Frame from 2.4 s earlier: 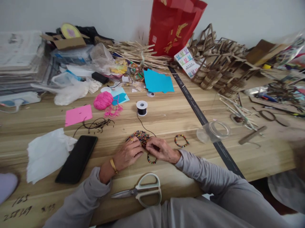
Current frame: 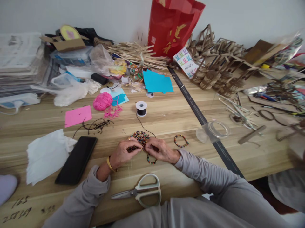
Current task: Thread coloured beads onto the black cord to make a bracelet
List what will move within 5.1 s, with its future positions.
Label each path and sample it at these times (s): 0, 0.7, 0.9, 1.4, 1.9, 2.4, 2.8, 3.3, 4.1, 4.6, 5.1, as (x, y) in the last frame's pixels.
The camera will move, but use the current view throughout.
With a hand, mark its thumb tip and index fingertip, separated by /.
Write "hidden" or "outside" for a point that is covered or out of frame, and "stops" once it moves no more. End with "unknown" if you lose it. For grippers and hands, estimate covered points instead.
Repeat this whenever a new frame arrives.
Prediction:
right hand: (147, 149)/(147, 151) (146, 150)/(147, 151) (146, 149)/(147, 151) (146, 150)/(147, 151) (146, 150)/(147, 151) (146, 152)/(146, 151) (145, 154)/(145, 151) (146, 155)/(147, 154) (145, 152)/(146, 151) (148, 151)/(147, 150) (152, 139)/(152, 139)

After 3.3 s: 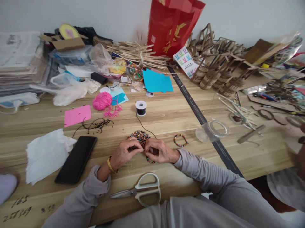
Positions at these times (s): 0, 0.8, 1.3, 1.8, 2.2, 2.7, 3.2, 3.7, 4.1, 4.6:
left hand: (144, 150)/(142, 152) (145, 149)/(143, 151) (144, 149)/(142, 150) (143, 147)/(141, 149) (143, 147)/(141, 149) (143, 148)/(141, 151) (134, 141)/(135, 142) (125, 155)/(123, 151) (127, 153)/(124, 153) (135, 150)/(131, 152)
right hand: (146, 154)/(147, 153) (145, 152)/(145, 151) (147, 151)/(146, 149) (151, 138)/(152, 138) (142, 152)/(144, 150) (144, 151)/(143, 151) (146, 150)/(144, 151) (147, 148)/(145, 149) (147, 149)/(145, 150) (147, 151)/(145, 151)

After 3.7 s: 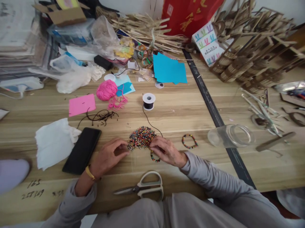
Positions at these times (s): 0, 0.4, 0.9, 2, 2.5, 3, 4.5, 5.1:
pile of coloured beads: (142, 138) (142, 138) (142, 138) (146, 140) (147, 141) (146, 140) (143, 145) (142, 143)
left hand: (129, 152)/(127, 147) (131, 150)/(128, 150) (139, 148)/(136, 149) (146, 157)/(145, 128) (150, 154)/(150, 129) (146, 146)/(147, 127) (150, 156)/(150, 126) (149, 157)/(150, 128)
right hand: (152, 149)/(150, 149) (152, 150)/(150, 150) (152, 151)/(150, 152) (153, 152)/(151, 153) (153, 147)/(152, 146) (153, 146)/(153, 142) (149, 140)/(149, 142) (148, 141)/(146, 143)

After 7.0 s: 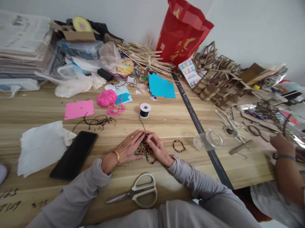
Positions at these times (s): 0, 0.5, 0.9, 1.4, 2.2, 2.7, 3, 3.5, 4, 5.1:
black cord strung with coloured beads: (151, 163) (151, 162) (158, 157) (150, 163) (149, 164) (148, 163) (148, 163) (148, 161) (145, 160) (156, 159)
left hand: (145, 158)/(147, 135) (145, 155)/(147, 133) (136, 140)/(139, 138) (133, 138)/(132, 140) (124, 153)/(123, 150) (124, 151)/(123, 151) (130, 150)/(126, 151) (142, 155)/(141, 155) (139, 152)/(136, 154) (139, 159)/(139, 162)
right hand: (149, 139)/(148, 142) (151, 155)/(149, 156) (144, 178)/(141, 177) (149, 155)/(149, 156) (146, 155)/(146, 156) (146, 155)/(146, 157) (146, 156)/(146, 157) (145, 157)/(145, 157) (144, 163)/(147, 160) (158, 152)/(158, 151)

